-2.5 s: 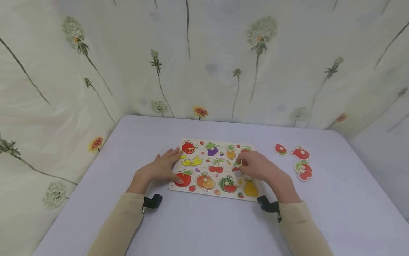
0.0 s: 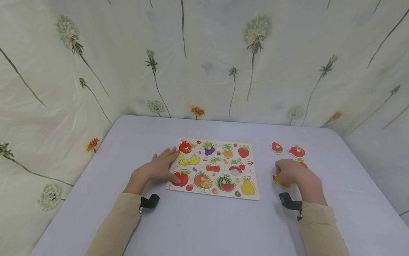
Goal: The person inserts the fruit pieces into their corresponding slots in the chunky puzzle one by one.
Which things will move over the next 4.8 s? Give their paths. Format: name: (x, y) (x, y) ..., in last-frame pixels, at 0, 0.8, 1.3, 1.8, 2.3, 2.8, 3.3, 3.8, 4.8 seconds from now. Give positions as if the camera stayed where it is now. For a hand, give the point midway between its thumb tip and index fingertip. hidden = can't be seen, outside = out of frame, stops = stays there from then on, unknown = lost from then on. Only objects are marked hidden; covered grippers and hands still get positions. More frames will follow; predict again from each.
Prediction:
yellow pear puzzle piece: (281, 181) (274, 179) (264, 176) (255, 178) (251, 184) (249, 188) stops
right hand: (283, 178) (274, 175) (265, 172) (257, 174) (253, 179) (251, 182) (250, 184) (248, 183) (285, 165)

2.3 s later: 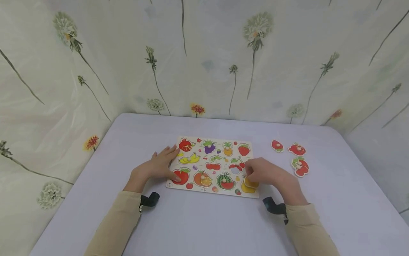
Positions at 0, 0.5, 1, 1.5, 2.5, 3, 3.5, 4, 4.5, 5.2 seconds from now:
red cherries puzzle piece: (300, 168) (300, 168) (300, 168) (300, 168) (300, 168) (300, 168) (299, 172) (298, 169) (296, 168) (289, 169)
right hand: (253, 177) (252, 180) (250, 182) (248, 181) (285, 164) (296, 165) (297, 166) (300, 167) (300, 168) (289, 165)

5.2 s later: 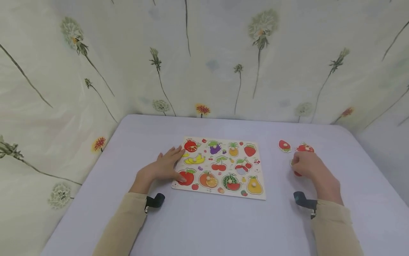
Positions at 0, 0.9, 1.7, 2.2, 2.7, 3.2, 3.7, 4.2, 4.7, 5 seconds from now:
red cherries puzzle piece: (297, 171) (287, 168) (276, 165) (261, 164) (241, 164) (231, 163) (226, 164) (220, 165) (217, 165) (217, 165)
right hand: (297, 166) (289, 164) (277, 161) (262, 161) (246, 160) (237, 160) (232, 161) (224, 162) (222, 162) (221, 162)

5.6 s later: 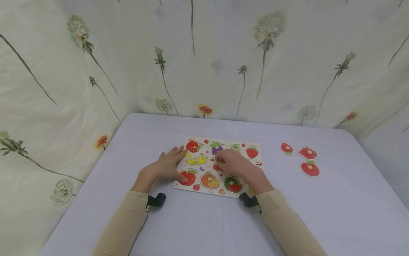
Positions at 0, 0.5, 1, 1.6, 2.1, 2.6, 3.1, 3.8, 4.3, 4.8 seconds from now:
right hand: (222, 163) (224, 163) (236, 160) (248, 156) (260, 152) (272, 152) (291, 152) (304, 157) unknown

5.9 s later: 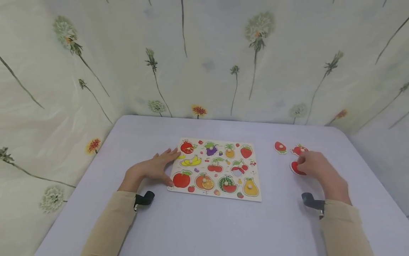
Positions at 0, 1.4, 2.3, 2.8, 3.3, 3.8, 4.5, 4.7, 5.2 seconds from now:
red apple puzzle piece: (298, 168) (270, 161) (252, 159) (236, 163) (216, 167) (203, 172) (189, 176) (187, 177) (181, 179)
right hand: (302, 167) (272, 161) (256, 160) (241, 162) (223, 167) (211, 171) (197, 174) (195, 175) (190, 177)

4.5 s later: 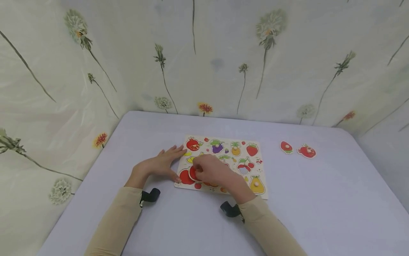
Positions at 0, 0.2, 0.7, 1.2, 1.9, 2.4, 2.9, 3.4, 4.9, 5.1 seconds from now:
red apple puzzle piece: (196, 174) (194, 175) (188, 176) stops
right hand: (203, 171) (200, 173) (195, 174) (193, 174) (191, 173) (192, 173) (191, 175) (192, 174) (219, 159) (226, 156)

